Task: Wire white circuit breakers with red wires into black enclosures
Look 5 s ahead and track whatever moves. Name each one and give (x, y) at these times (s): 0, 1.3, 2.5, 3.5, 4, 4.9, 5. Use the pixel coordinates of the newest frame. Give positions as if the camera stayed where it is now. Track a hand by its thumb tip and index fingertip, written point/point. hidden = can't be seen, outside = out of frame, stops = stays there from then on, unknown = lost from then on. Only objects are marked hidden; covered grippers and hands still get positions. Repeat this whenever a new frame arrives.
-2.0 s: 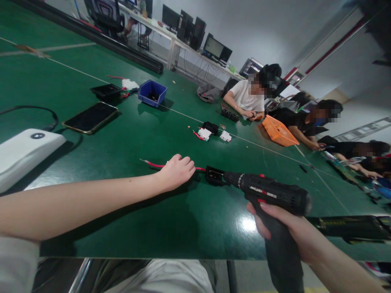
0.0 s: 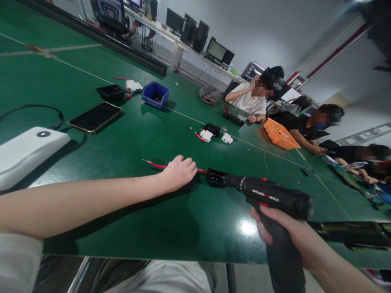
black cordless drill: (276, 210) (276, 210) (275, 210) (277, 213) (273, 192) (259, 183) (257, 182)
left hand: (190, 170)/(190, 172) (190, 171)/(190, 172) (190, 171)/(190, 172) (192, 170)/(190, 171) (193, 170)/(195, 169) (195, 169)/(196, 166) (196, 171)/(200, 167)
right hand: (257, 202)/(254, 220) (257, 199)/(254, 218) (259, 200)/(249, 215) (273, 199)/(257, 214) (262, 188)/(261, 178) unknown

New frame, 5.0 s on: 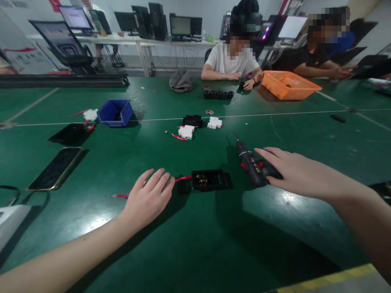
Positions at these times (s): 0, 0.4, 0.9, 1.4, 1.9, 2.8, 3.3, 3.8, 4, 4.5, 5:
left hand: (170, 188)/(175, 181) (190, 281)/(177, 283) (189, 263)/(173, 262) (191, 258)/(180, 258) (187, 258)/(169, 259) (190, 274)/(167, 262) (187, 259)/(166, 244) (187, 232)/(182, 219) (189, 231)/(186, 230) (183, 244)/(160, 242) (190, 254)/(180, 256)
right hand: (259, 172)/(250, 154) (198, 276)/(214, 263) (199, 262)/(213, 255) stops

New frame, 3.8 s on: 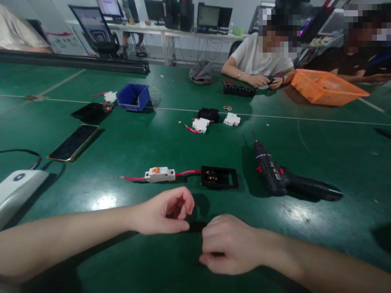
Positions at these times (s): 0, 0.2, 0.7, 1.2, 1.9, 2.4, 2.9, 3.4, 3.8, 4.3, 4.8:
left hand: (190, 229)/(187, 214) (193, 229)/(190, 227) (185, 241)/(161, 233) (191, 254)/(180, 252) (182, 285)/(161, 246) (189, 261)/(182, 247) (190, 262)/(183, 252) (187, 247)/(165, 239) (189, 246)/(167, 241) stops

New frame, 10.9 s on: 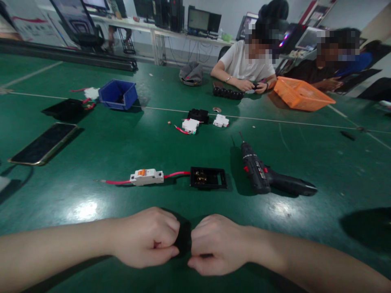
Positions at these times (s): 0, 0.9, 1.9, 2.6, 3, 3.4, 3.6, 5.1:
left hand: (177, 251)/(155, 250) (177, 252)/(155, 249) (177, 251)/(155, 248) (176, 251)/(154, 248) (174, 255)/(160, 255) (175, 269)/(152, 260) (168, 277)/(145, 256) (176, 259)/(148, 254)

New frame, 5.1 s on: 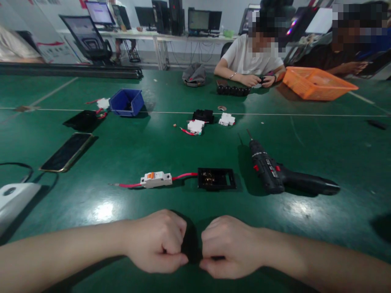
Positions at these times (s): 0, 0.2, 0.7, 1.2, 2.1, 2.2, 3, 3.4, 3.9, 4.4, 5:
left hand: (187, 261)/(159, 255) (186, 260)/(160, 255) (186, 260)/(160, 255) (186, 258)/(161, 256) (186, 260)/(160, 256) (187, 261)/(160, 255) (185, 261)/(157, 257) (185, 263)/(156, 260) (189, 272)/(177, 267) (191, 206)/(197, 197) (197, 190)/(203, 173)

